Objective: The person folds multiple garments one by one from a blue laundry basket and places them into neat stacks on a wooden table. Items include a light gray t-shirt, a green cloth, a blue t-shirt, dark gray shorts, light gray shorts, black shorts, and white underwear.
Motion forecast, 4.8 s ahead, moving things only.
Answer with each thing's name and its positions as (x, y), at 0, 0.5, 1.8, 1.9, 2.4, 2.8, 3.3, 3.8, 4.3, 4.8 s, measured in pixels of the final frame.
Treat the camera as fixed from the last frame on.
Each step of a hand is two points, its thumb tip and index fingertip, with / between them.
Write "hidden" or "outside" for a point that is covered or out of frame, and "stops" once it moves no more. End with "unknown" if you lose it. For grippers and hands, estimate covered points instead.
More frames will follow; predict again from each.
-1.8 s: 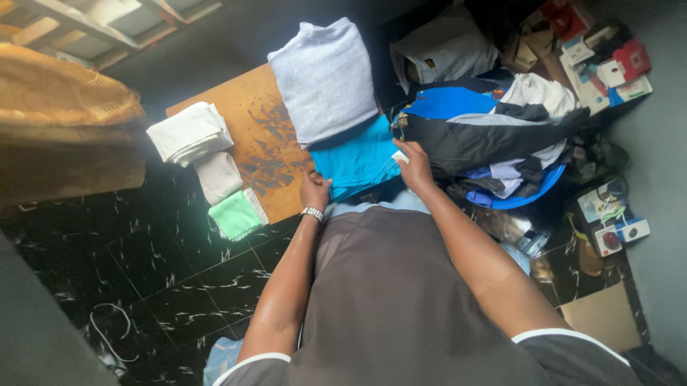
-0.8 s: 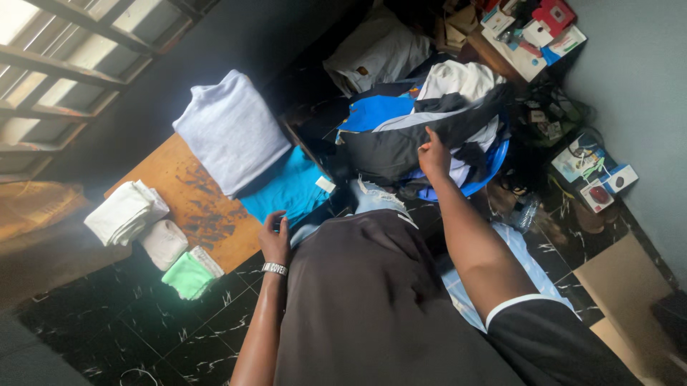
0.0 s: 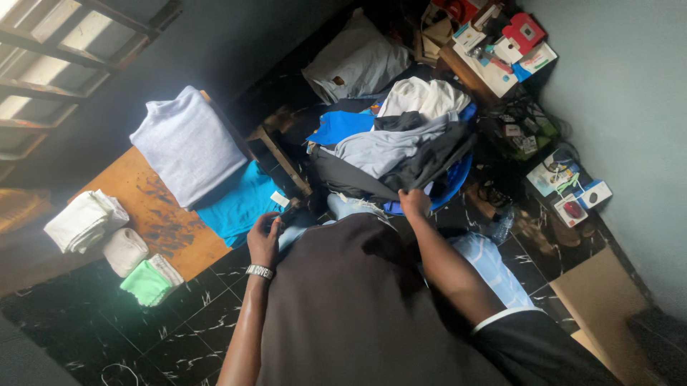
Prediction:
dark gray shorts: (397, 180) (386, 175) (285, 191) (287, 202) (290, 204) (272, 234) (223, 221) (239, 237) (233, 232) (269, 228)
left hand: (278, 218)/(276, 214) (293, 202)/(294, 197) (260, 222)/(270, 212) (255, 205)/(265, 210) (253, 227)/(264, 227) (258, 248)/(271, 254) (238, 251)/(245, 256) (147, 234)/(173, 242) (70, 216)/(99, 199) (168, 225)/(192, 217)
right hand: (398, 186)/(409, 194) (394, 170)/(404, 159) (296, 215)/(300, 199) (297, 215)/(301, 200) (325, 211)/(330, 224) (291, 214)/(317, 204) (250, 265)/(252, 260) (321, 236)/(321, 228) (393, 227)/(381, 208) (405, 213)/(365, 191)

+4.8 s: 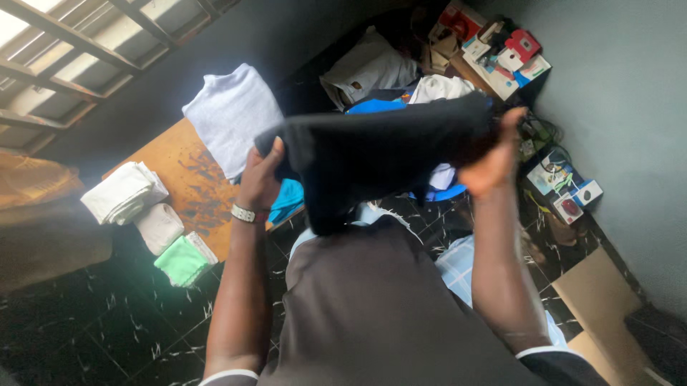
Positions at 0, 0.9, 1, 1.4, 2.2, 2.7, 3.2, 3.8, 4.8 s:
dark gray shorts: (376, 152) (361, 147) (361, 149) (360, 133) (394, 165) (391, 139) (370, 122) (386, 181) (383, 190)
left hand: (279, 146)/(296, 144) (228, 135)/(251, 145) (236, 137)/(255, 142) (229, 135)/(216, 124) (198, 171)/(193, 160) (326, 153)/(329, 156) (390, 184)/(383, 159) (357, 202)/(365, 192) (370, 94)/(356, 68)
right hand: (515, 125)/(469, 115) (499, 114)/(495, 110) (494, 112)/(492, 111) (490, 109)/(511, 95) (584, 132)/(584, 139) (459, 142)/(457, 134) (400, 168)/(394, 148) (412, 181)/(413, 164) (386, 170)/(381, 159)

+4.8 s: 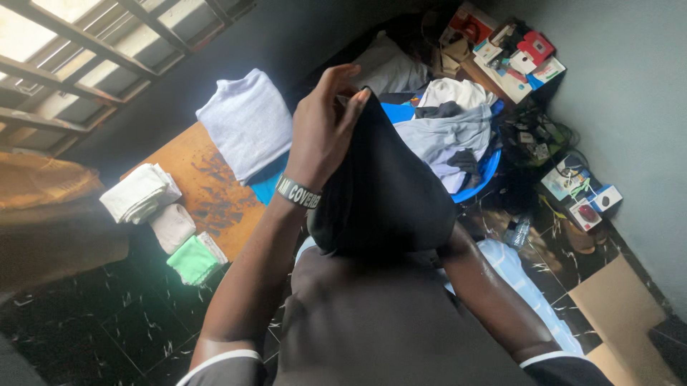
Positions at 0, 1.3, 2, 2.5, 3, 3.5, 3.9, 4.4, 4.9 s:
dark gray shorts: (381, 188) (407, 185) (363, 170) (370, 164) (360, 165) (347, 183) (347, 186) (330, 195) (306, 191)
left hand: (368, 91)/(355, 65) (374, 192)/(376, 200) (342, 175)/(340, 166) (347, 188)/(325, 127) (329, 172)/(310, 138) (312, 157)/(304, 160) (316, 180)/(324, 175) (312, 205)/(302, 194) (299, 194)/(256, 184)
right hand: (385, 168)/(380, 156) (423, 155)/(403, 148) (418, 160)/(428, 144) (416, 176)/(425, 143) (413, 182)/(422, 166) (380, 165)/(363, 162) (362, 175)/(360, 158) (344, 187)/(341, 168) (329, 176)/(322, 149)

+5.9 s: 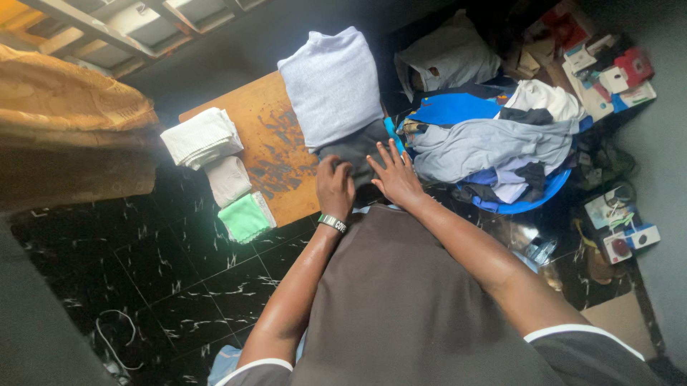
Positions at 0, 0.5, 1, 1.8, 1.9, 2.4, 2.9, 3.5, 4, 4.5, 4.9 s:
dark gray shorts: (356, 155) (337, 148) stops
light gray shorts: (488, 148) (488, 148) (485, 144) (460, 154) (465, 160) (487, 112) (495, 120) (423, 181) (354, 222) (301, 240) (311, 233)
left hand: (348, 177)/(346, 166) (375, 182)/(372, 174) (418, 180)/(411, 173) (442, 166)/(437, 161) (431, 145)/(432, 153) (472, 123)/(472, 123) (468, 143)/(466, 143) (402, 189)/(413, 178) (344, 233)/(360, 235) (308, 269)/(336, 264) (314, 255)/(329, 254)
right hand: (372, 183)/(368, 158) (417, 164)/(419, 162) (502, 157)/(506, 150) (473, 149)/(468, 146) (466, 154)/(459, 149) (489, 153)/(473, 156) (493, 139)/(492, 161) (446, 171)/(464, 156) (365, 236)/(365, 235) (313, 277)/(315, 269) (327, 258)/(329, 255)

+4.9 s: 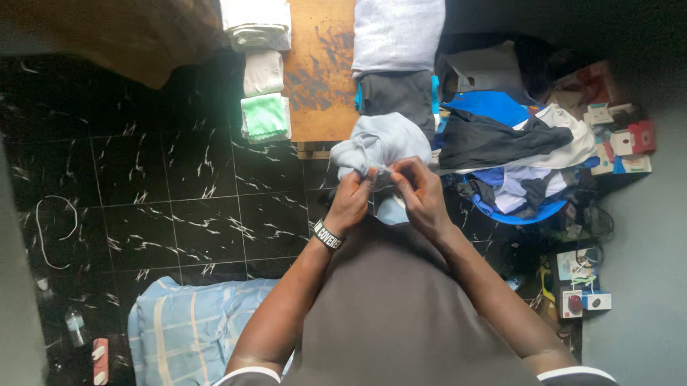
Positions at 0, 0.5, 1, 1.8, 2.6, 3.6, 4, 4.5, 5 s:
light gray shorts: (382, 148) (387, 143) (400, 127) (414, 86) (403, 113) (391, 59) (411, 57) (422, 75) (430, 64)
left hand: (374, 172)/(380, 182) (339, 136)/(361, 133) (343, 119)/(331, 94) (307, 101)/(277, 69) (323, 98)/(306, 64) (259, 73)/(253, 61) (228, 43)/(233, 46) (397, 94)/(394, 91) (419, 116)/(415, 77)
right hand: (394, 174)/(395, 173) (447, 141)/(444, 141) (499, 93)/(492, 90) (553, 55)/(572, 6) (480, 95)/(495, 70) (538, 48)/(538, 21) (595, 18)/(593, 31) (437, 93)/(439, 88) (453, 94)/(444, 72)

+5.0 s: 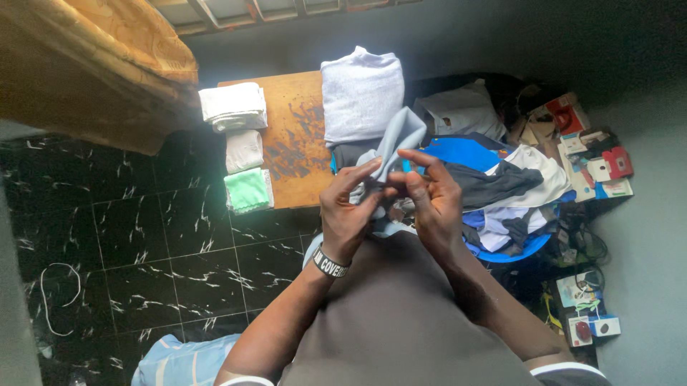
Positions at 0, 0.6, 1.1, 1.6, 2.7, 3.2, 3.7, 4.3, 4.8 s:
light gray shorts: (389, 152) (375, 185) (379, 182) (381, 190) (392, 185) (391, 189) (386, 202) (362, 188) (375, 187)
left hand: (385, 194)/(378, 163) (348, 177)/(354, 170) (315, 143)/(319, 133) (374, 92)/(369, 81) (360, 196)/(357, 176) (367, 192)/(361, 181) (364, 202)/(367, 200) (352, 198)/(352, 185) (356, 198)/(356, 187)
right hand: (410, 177)/(402, 157) (399, 219)/(410, 193) (445, 195)/(456, 183) (390, 201)/(383, 194) (390, 208)/(385, 188) (390, 216)/(383, 191) (396, 219)/(387, 188) (397, 184)/(399, 168) (425, 188)/(422, 180)

